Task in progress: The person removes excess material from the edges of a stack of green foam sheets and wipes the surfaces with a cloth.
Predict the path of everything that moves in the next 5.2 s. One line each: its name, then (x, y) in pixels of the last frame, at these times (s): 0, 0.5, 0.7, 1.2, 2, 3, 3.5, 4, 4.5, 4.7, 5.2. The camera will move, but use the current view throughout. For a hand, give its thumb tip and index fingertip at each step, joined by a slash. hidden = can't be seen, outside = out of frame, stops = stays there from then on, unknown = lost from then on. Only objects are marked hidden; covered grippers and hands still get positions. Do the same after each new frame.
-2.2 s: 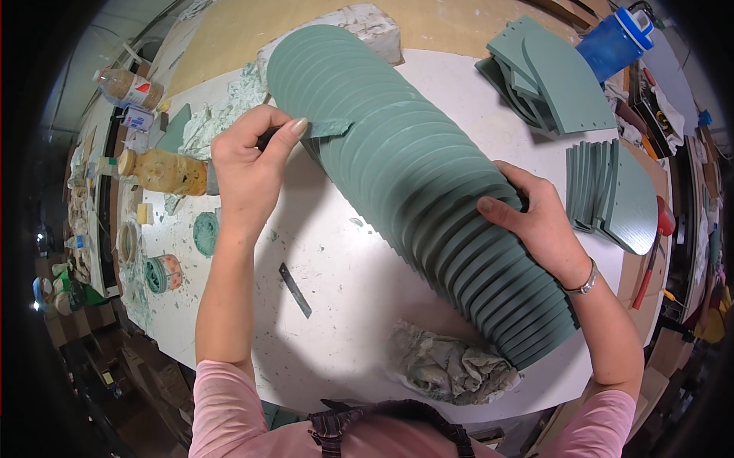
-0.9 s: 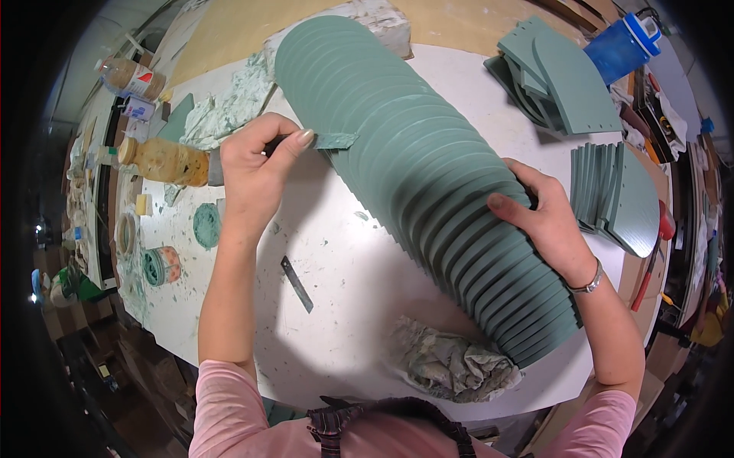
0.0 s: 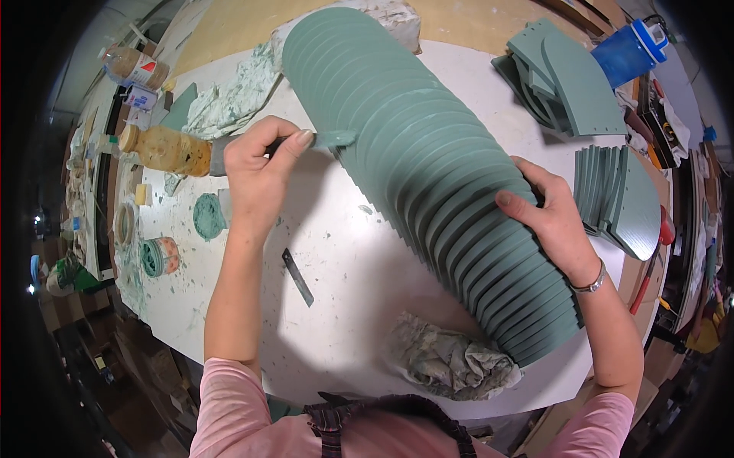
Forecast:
putty-coated scraper blade: (319, 140) (321, 159) (323, 161) (325, 160) (335, 174) (339, 184) (341, 184) (334, 183) (341, 171) (343, 168) (355, 179)
left hand: (310, 133)/(299, 143) (308, 155)/(302, 163) (312, 157)/(305, 165) (314, 158)/(309, 165) (326, 172)/(321, 179) (328, 183)/(326, 190) (327, 184)/(326, 191) (324, 185)/(321, 192) (326, 171)/(321, 179) (335, 167)/(327, 176) (341, 175)/(330, 184)
right hand: (500, 194)/(497, 175) (501, 191)/(498, 170) (501, 191)/(500, 168) (504, 189)/(506, 165) (508, 185)/(509, 164) (507, 186)/(508, 164) (506, 187)/(506, 164) (505, 188)/(504, 167) (504, 188)/(501, 168) stops

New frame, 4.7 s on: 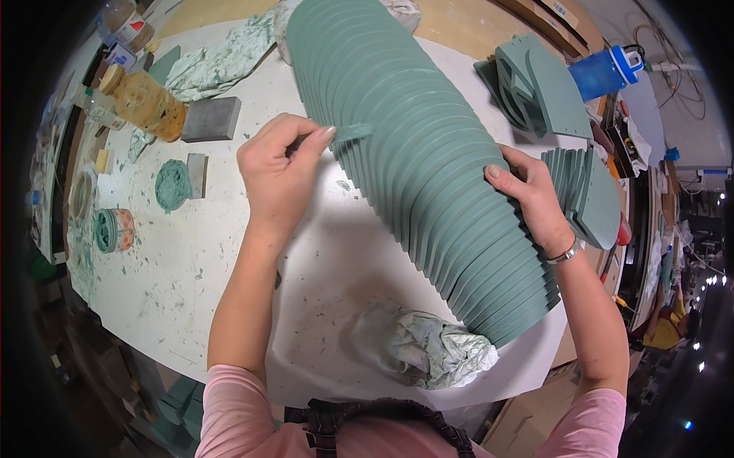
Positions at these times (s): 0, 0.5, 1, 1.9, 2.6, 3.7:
long stack of green rounded sheets: (424, 164) (424, 163) (419, 159) (418, 150) (419, 150) (415, 146)
putty-coated scraper blade: (337, 134) (352, 143) (308, 106) hidden (377, 55) (289, 20)
left hand: (329, 132)/(318, 141) (337, 138)/(325, 145) (296, 103)/(283, 113) unknown

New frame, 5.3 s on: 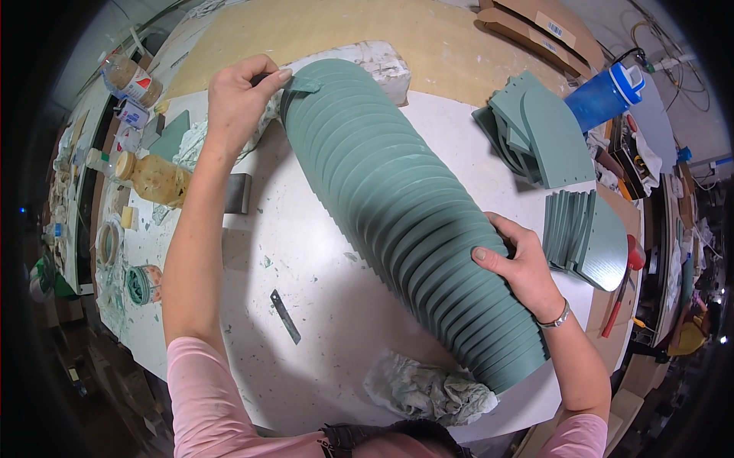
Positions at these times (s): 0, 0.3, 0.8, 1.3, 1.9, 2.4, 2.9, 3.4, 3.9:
putty-coated scraper blade: (292, 84) (290, 83) (297, 112) (276, 140) (275, 130) (274, 122) (273, 121) (281, 112) (275, 119)
left hand: (286, 71)/(271, 85) (280, 74)/(269, 86) (285, 101)/(275, 116) (264, 135)/(260, 145) (267, 128)/(264, 138) (264, 120)/(261, 128) (262, 118)/(259, 125) (268, 108)/(267, 113) (262, 115)/(262, 121)

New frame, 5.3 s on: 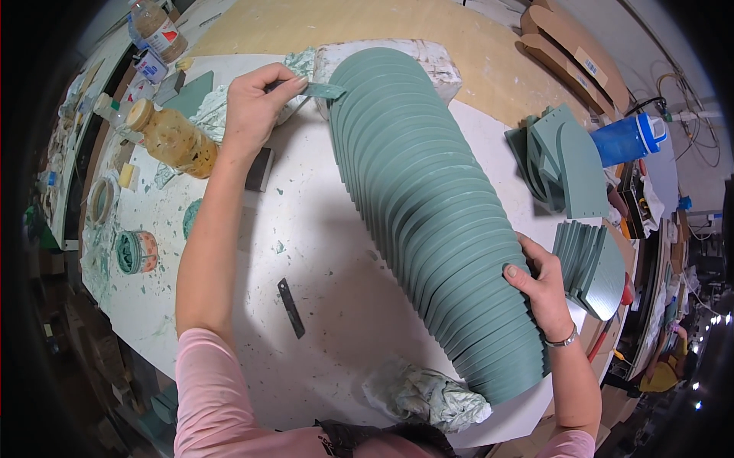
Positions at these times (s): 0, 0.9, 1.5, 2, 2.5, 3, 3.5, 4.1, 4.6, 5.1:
putty-coated scraper blade: (312, 89) (320, 97) (316, 90) (304, 101) (305, 93) (330, 143) (320, 149) (327, 146) (329, 172) (328, 165)
left hand: (303, 83)/(299, 92) (306, 90)/(298, 98) (305, 85)/(300, 92) (295, 95)/(289, 101) (294, 92)/(287, 97) (317, 136)/(309, 142) (311, 146)/(305, 152) (317, 141)/(311, 146) (319, 168)/(313, 172) (321, 160)/(316, 165)

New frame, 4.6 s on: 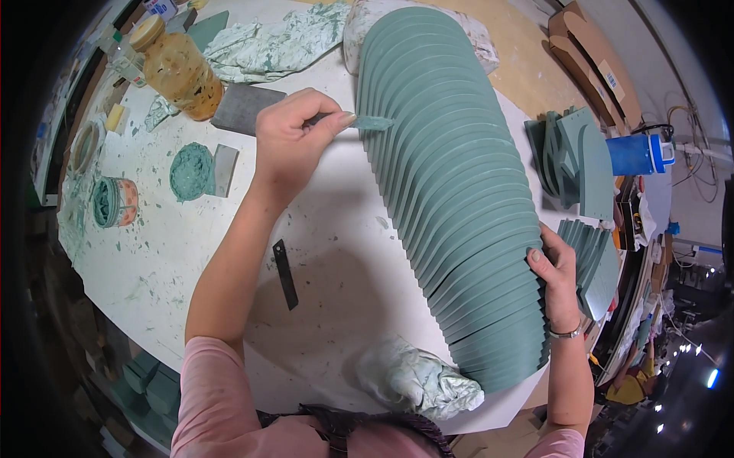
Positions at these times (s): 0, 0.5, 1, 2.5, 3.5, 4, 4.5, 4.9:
long stack of green rounded sheets: (455, 197) (458, 196) (455, 197) (470, 234) (495, 296) (515, 315) (506, 298) (504, 292)
putty-coated scraper blade: (360, 121) (361, 114) (365, 117) (163, 203) (171, 196) stops
crumpled stained white cloth: (424, 381) (424, 381) (424, 381) (424, 381) (405, 371) (413, 360) (429, 310) (428, 307)
left hand: (345, 117)/(337, 120) (349, 108)/(342, 114) (340, 111)/(334, 120) (230, 175)/(216, 151) (415, 380)/(448, 371) (405, 363)/(430, 359) (421, 322)/(447, 309) (434, 306)/(455, 300)
right hand: (528, 251)/(526, 220) (531, 251)/(527, 220) (528, 252)/(525, 219) (516, 383)/(544, 370) (511, 361)/(553, 349) (507, 356)/(542, 336) (509, 358)/(543, 338) (511, 361)/(543, 338)

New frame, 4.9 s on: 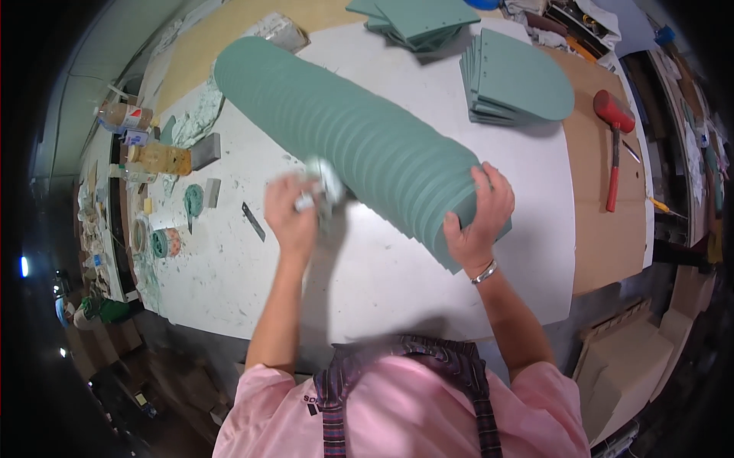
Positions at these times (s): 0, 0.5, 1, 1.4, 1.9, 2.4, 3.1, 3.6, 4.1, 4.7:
long stack of green rounded sheets: (362, 143) (366, 144) (366, 143) (350, 133) (350, 134) (352, 134) (339, 133) stops
crumpled stained white cloth: (318, 189) (326, 122) (304, 90) (293, 106) (295, 93) (279, 116) (282, 91) (288, 83) (281, 78) (270, 90)
left hand: (322, 186)/(328, 172) (370, 115)/(375, 107) (310, 88)/(311, 79) (304, 104)/(302, 90) (312, 77)/(319, 69) (294, 105)/(298, 98) (297, 79)/(298, 70) (318, 68)/(321, 62) (315, 54)/(316, 40) (281, 69)/(280, 60)
right hand: (447, 208)/(478, 169) (444, 210)/(474, 169) (446, 205)/(474, 164) (368, 155)/(400, 92) (342, 148)/(375, 103) (343, 146)/(377, 98) stops

